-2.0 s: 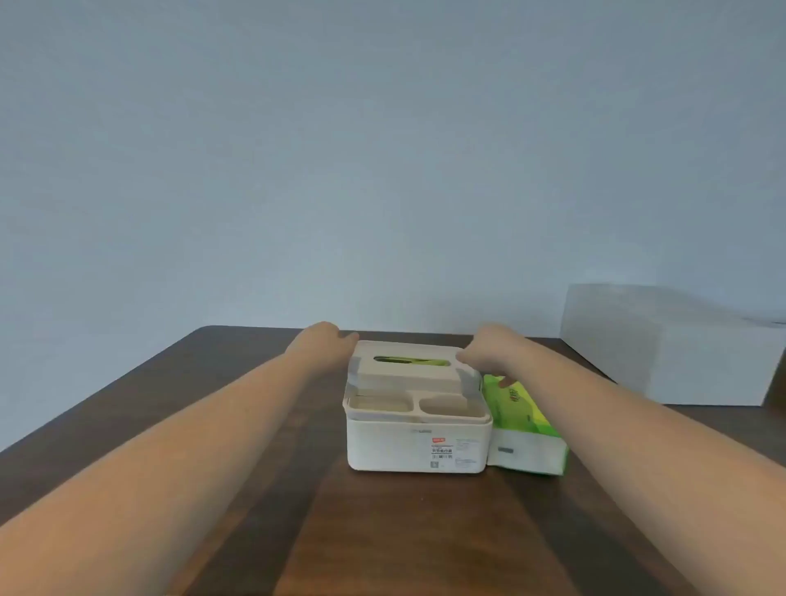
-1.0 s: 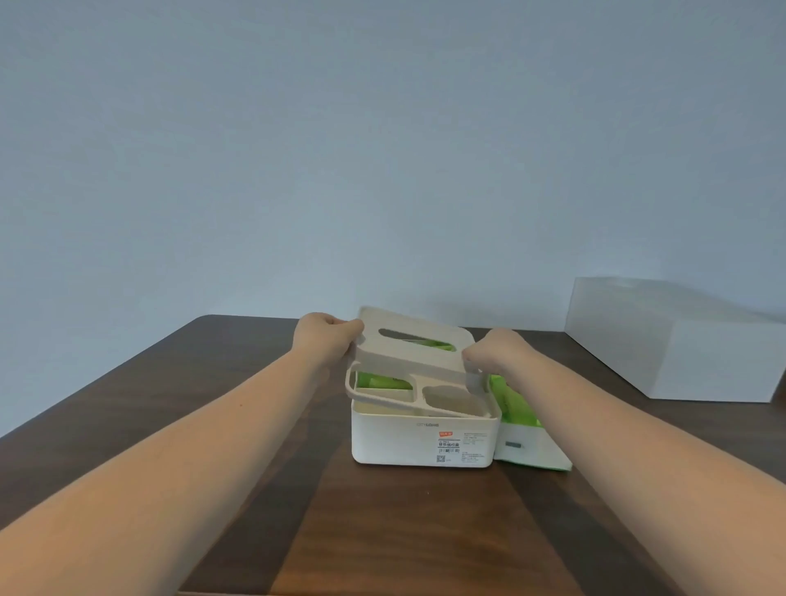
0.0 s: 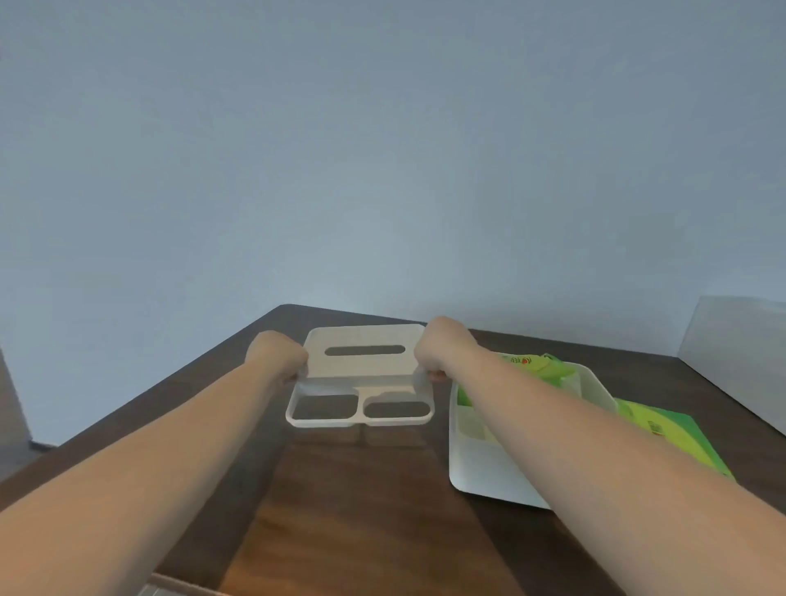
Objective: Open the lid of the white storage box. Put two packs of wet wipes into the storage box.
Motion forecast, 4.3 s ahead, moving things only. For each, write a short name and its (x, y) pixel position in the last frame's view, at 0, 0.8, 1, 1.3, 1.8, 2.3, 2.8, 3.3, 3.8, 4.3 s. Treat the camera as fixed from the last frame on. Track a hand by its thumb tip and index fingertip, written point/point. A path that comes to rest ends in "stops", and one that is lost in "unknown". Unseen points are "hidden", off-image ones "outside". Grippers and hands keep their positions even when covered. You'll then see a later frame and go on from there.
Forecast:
white slotted box lid: (362, 374) (338, 399) (363, 400) stops
crumpled green wet wipes pack: (522, 374) (522, 374) (522, 374) (522, 374) (521, 386) (526, 349) (497, 298) (451, 326) (443, 356) (434, 353)
full green wet wipes pack: (673, 442) (673, 442) (673, 442) (673, 442) (673, 476) (672, 477) (680, 401) (571, 353) (539, 388) (532, 389)
left hand: (289, 369)/(297, 369) (283, 376)/(286, 365) (299, 359)/(297, 338) (400, 335)/(395, 319) (486, 380)/(484, 366) (480, 325)/(478, 331) (443, 280)/(448, 284) (410, 313)/(414, 315) (413, 340)/(417, 338) (404, 338)/(406, 327)
right hand: (439, 365)/(438, 368) (400, 382)/(406, 391) (434, 361)/(425, 367) (552, 345)/(548, 347) (616, 425)/(643, 400) (602, 434)/(643, 397) (637, 378)/(670, 334) (543, 364)/(522, 283) (521, 406)/(472, 339) (481, 369)/(475, 346)

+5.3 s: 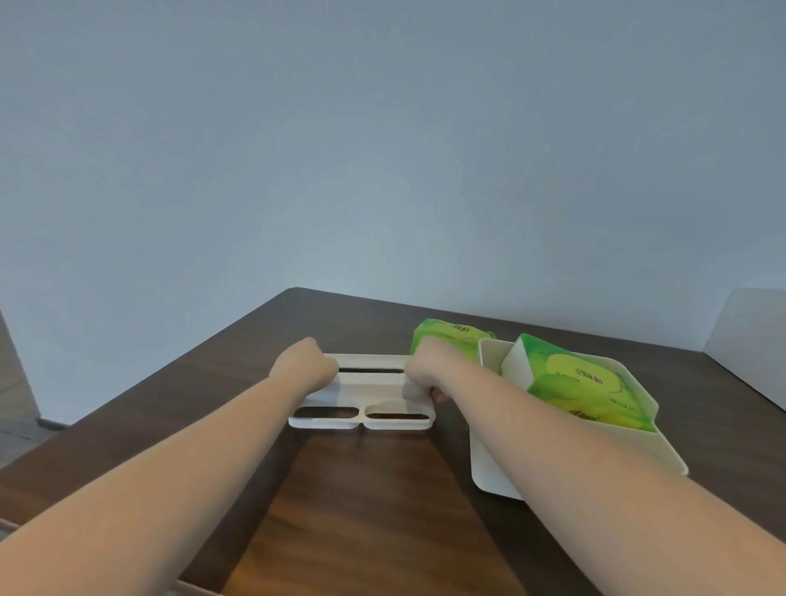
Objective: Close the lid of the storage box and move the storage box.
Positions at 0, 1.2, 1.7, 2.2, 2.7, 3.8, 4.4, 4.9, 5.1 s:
white slotted box lid: (364, 388) (630, 399) (617, 405) (600, 401) (609, 408) (653, 444) (713, 430) (781, 370) (781, 353)
white storage box: (559, 439) (559, 439) (559, 439) (559, 439) (559, 439) (569, 462) (608, 455) (687, 413) (701, 397)
full green wet wipes pack: (580, 387) (580, 387) (580, 387) (580, 387) (580, 387) (592, 391) (635, 384) (710, 349) (720, 336)
left hand: (317, 362)/(318, 360) (473, 341)/(488, 353) (479, 364)/(497, 364) (477, 358)/(500, 346) (488, 350)/(484, 368) (492, 416)/(497, 439) (521, 403)/(516, 426) (605, 366)/(606, 386) (629, 356)/(630, 371)
right hand: (421, 373)/(422, 384) (652, 397)/(655, 396) (635, 393)/(639, 407) (637, 385)/(611, 380) (635, 373)/(623, 380) (670, 465)/(646, 474) (714, 486)/(708, 473) (784, 443)/outside (785, 414)/(780, 403)

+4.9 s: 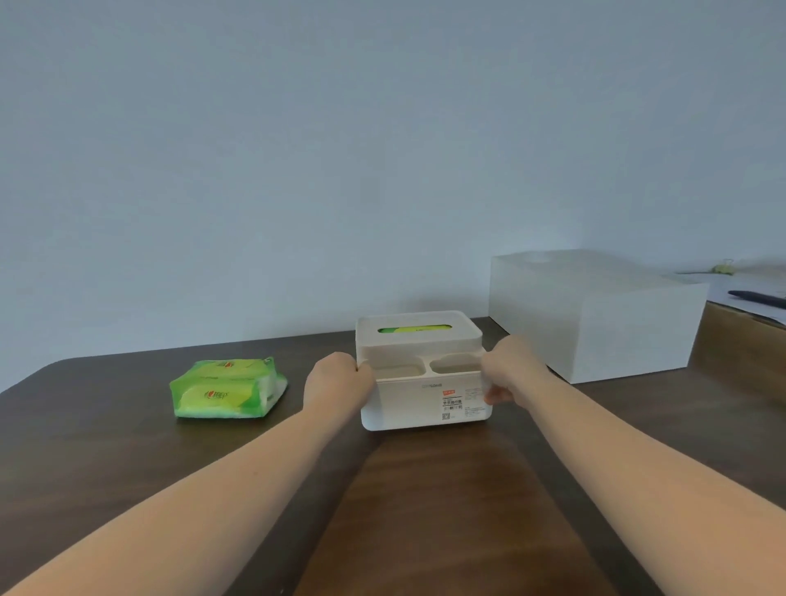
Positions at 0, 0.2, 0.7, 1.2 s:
white slotted box lid: (420, 344) (442, 327) (473, 309) (472, 304)
white storage box: (425, 390) (447, 368) (477, 344) (478, 338)
full green wet wipes pack: (415, 329) (437, 313) (468, 297) (466, 294)
left hand: (355, 366)/(351, 387) (387, 347)/(381, 363) (422, 330)/(424, 338) (431, 311)/(434, 339)
right hand: (495, 392)/(493, 379) (506, 363)/(500, 355) (526, 320)/(524, 329) (534, 320)/(534, 323)

